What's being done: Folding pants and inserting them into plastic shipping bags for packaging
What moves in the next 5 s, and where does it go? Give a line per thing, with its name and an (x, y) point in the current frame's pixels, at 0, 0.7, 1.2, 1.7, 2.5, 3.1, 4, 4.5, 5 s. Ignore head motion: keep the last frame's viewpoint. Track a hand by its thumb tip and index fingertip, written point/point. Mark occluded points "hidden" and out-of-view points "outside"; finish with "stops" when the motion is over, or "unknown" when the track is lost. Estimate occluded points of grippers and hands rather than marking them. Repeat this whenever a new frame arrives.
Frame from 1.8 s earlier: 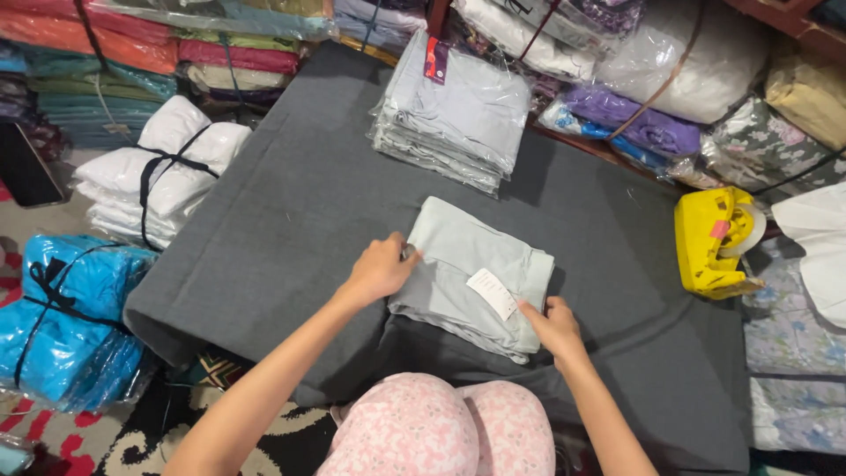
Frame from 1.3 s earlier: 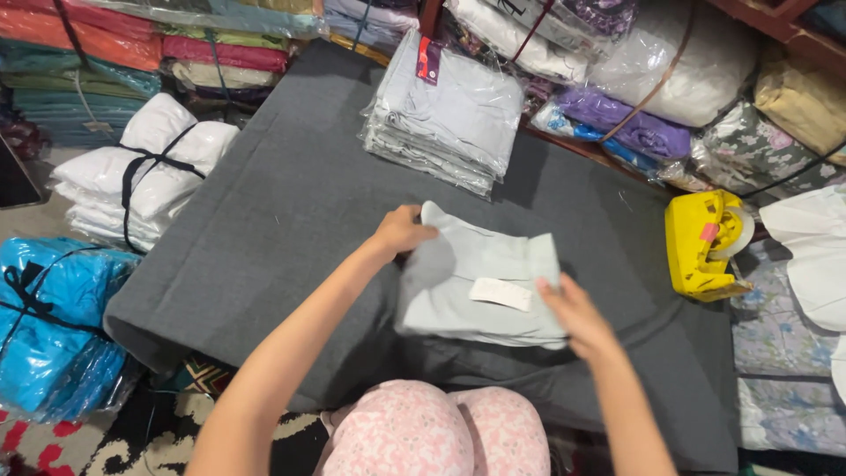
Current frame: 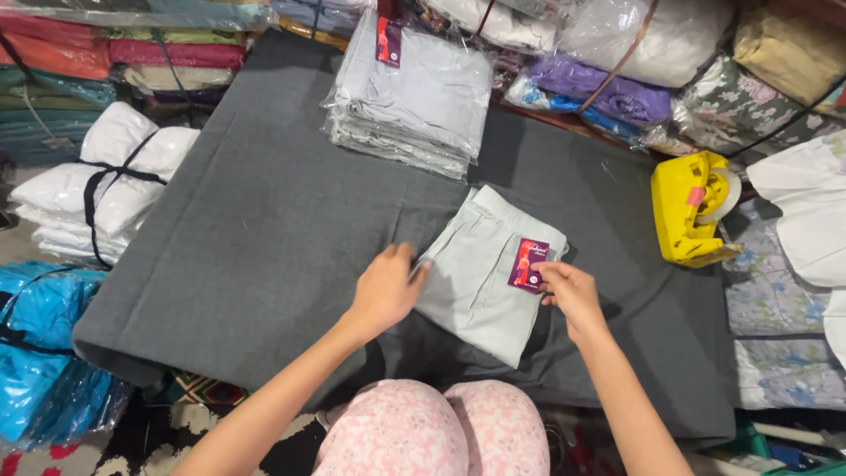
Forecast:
light grey folded pants with purple tag: (486, 274) (504, 279) (500, 283) (498, 284) (499, 285) (500, 283) (504, 277) (521, 306) (521, 306)
left hand: (424, 269)/(410, 264) (455, 276)/(440, 266) (488, 275)/(485, 273) (520, 272)/(519, 269) (513, 275)/(514, 280) (474, 230)/(455, 225) (487, 255)/(485, 220) (739, 375)/(778, 338) outside
right hand: (541, 270)/(535, 266) (544, 302)/(556, 294) (521, 279)/(543, 276) (549, 266)/(547, 281) (541, 271)/(539, 283) (552, 255)/(565, 264) (516, 269)/(543, 241) (716, 379)/(800, 346) outside

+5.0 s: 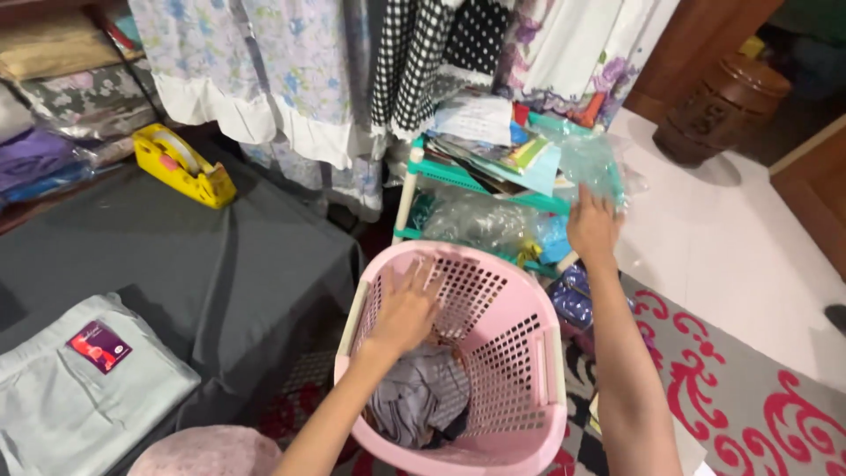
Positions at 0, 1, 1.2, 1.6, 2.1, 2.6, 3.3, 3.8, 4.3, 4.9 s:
clear plastic bag: hidden (499, 175) (320, 229) (93, 292) (56, 329) (125, 323) (42, 353) (77, 314) (107, 370) (137, 360)
left hand: (436, 307)/(441, 277) (390, 256)/(399, 244) (236, 233)/(291, 222) (47, 318)/(79, 311) outside (31, 378)/outside (10, 369)/(3, 374) outside (51, 365)/(16, 374) (81, 396)/(89, 393)
right hand: (573, 206)/(579, 184) (508, 160)/(497, 155) (325, 274)/(308, 279) (136, 283)/(154, 279) (187, 302)/(180, 293) (228, 267)/(205, 267) (154, 382)/(103, 367) (224, 297)/(171, 298) (227, 313)/(188, 330) (235, 320)/(199, 336)

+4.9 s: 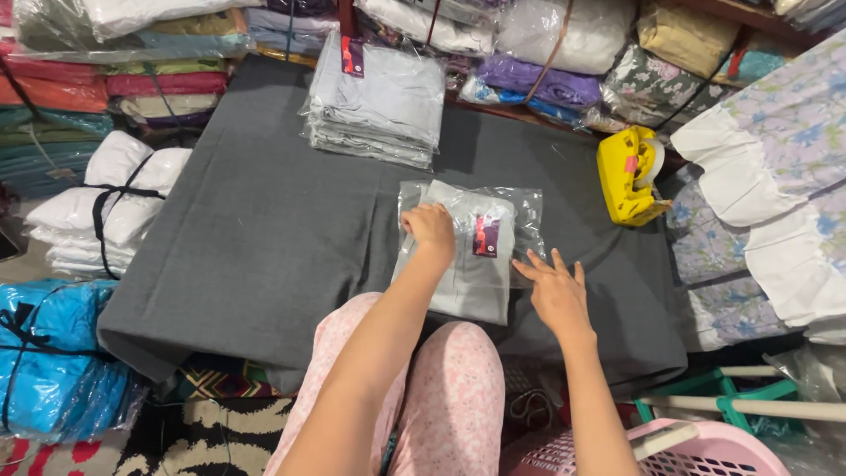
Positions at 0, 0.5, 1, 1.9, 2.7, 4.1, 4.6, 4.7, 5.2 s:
clear plastic bag: (472, 235) (515, 269) (508, 254) (540, 220) (569, 207) (573, 235) (568, 242) stops
left hand: (431, 218)/(432, 220) (472, 228)/(475, 237) (435, 194)/(436, 198) (466, 227)/(443, 207) (527, 275)/(527, 256) (574, 317)/(603, 254) (420, 226)/(405, 229) (419, 232)/(400, 234) (433, 214)/(416, 213)
right hand: (543, 285)/(512, 266) (480, 266)/(495, 235) (488, 269)/(499, 237) (617, 244)/(619, 245) (552, 265)/(544, 246) (633, 274)/(631, 272) (611, 308)/(642, 278) (588, 292)/(600, 273) (478, 235)/(515, 234)

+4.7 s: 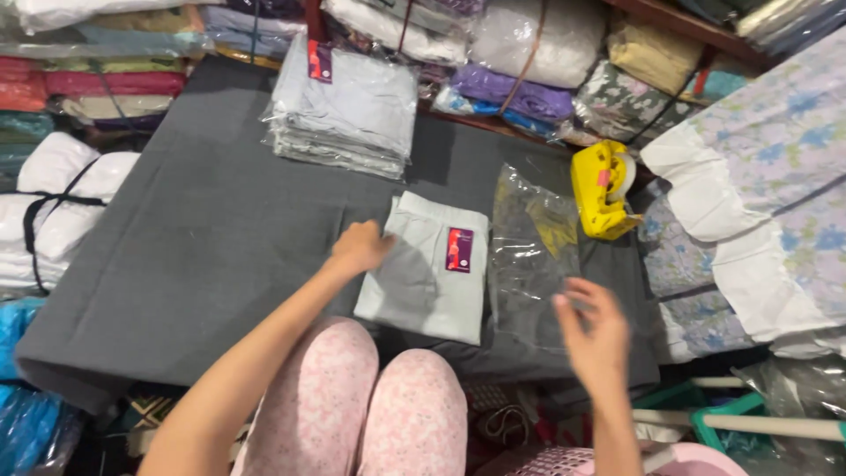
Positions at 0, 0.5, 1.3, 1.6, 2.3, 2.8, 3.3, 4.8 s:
light grey folded pants with purple tag: (427, 268) (422, 262) (419, 258) (418, 256) (469, 245) (652, 340) (571, 364) (536, 266)
clear plastic bag: (539, 258) (539, 258) (539, 258) (539, 258) (539, 258) (535, 238) (527, 225) (529, 208)
left hand: (390, 241)/(371, 242) (404, 221)/(388, 220) (415, 213)/(407, 203) (432, 213)/(425, 192) (485, 192)/(509, 209) (518, 337)/(530, 315) (509, 287)/(545, 256) (512, 256)/(482, 229)
right hand: (559, 303)/(571, 283) (451, 243)/(487, 241) (443, 233)/(467, 204) (434, 228)/(451, 200) (490, 230)/(495, 217) (682, 300)/(690, 292) (561, 332)/(573, 322) (545, 243)/(549, 252)

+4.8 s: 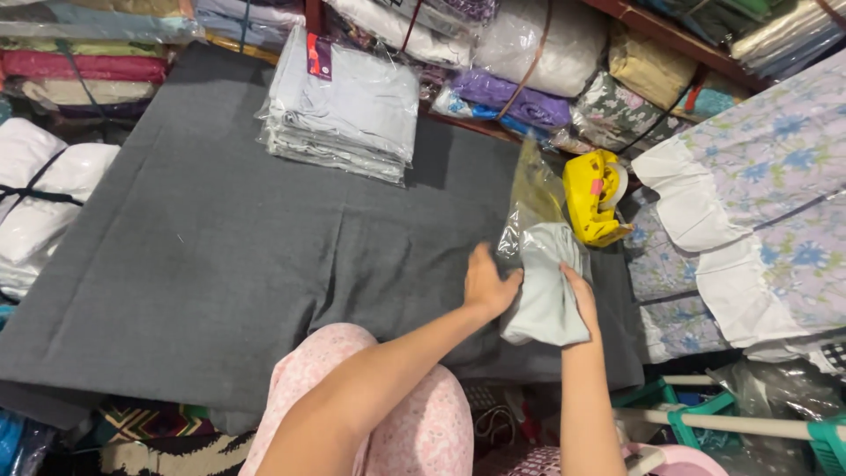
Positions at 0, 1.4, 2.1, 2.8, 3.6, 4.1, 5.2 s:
light grey folded pants with purple tag: (547, 284) (503, 252) (499, 226) (500, 213) (513, 217) stops
clear plastic bag: (535, 225) (505, 235) (501, 219) (499, 216) (508, 226) (503, 235) (514, 221)
left hand: (522, 273)/(490, 245) (447, 284)/(444, 291) (444, 273)/(440, 285) (440, 268)/(437, 283) (430, 275)/(412, 255) (439, 287)/(450, 273) (468, 216)/(465, 204)
right hand: (552, 260)/(552, 268) (479, 255)/(490, 223) (476, 215)/(497, 195) (470, 200)/(484, 182) (487, 335)/(482, 316) (524, 319)/(520, 301) (558, 260)/(566, 260)

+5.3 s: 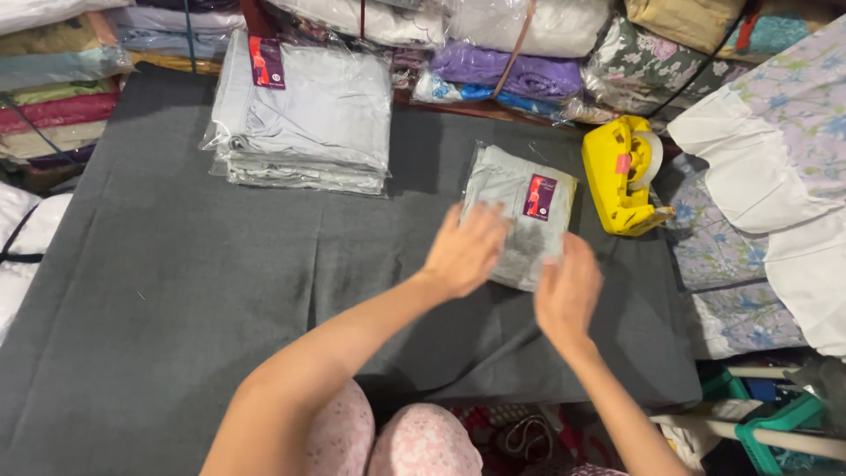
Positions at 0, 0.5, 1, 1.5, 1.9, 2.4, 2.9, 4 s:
light grey folded pants with purple tag: (520, 219) (514, 214) (511, 214) (512, 213) (511, 213) (510, 214) (510, 213) (460, 240)
clear plastic bag: (520, 219) (515, 215) (512, 215) (512, 215) (512, 214) (511, 215) (511, 213) (462, 239)
left hand: (496, 249)/(508, 222) (507, 213)/(508, 182) (503, 210)/(506, 183) (502, 211)/(504, 185) (503, 210)/(503, 186) (501, 212)/(501, 188) (501, 212)/(501, 189) (407, 223)/(400, 221)
right hand: (549, 258)/(560, 236) (517, 217)/(547, 191) (515, 217)/(536, 190) (514, 217)/(534, 192) (513, 217)/(533, 193) (512, 216)/(532, 193) (511, 217)/(532, 195) (514, 242)/(529, 234)

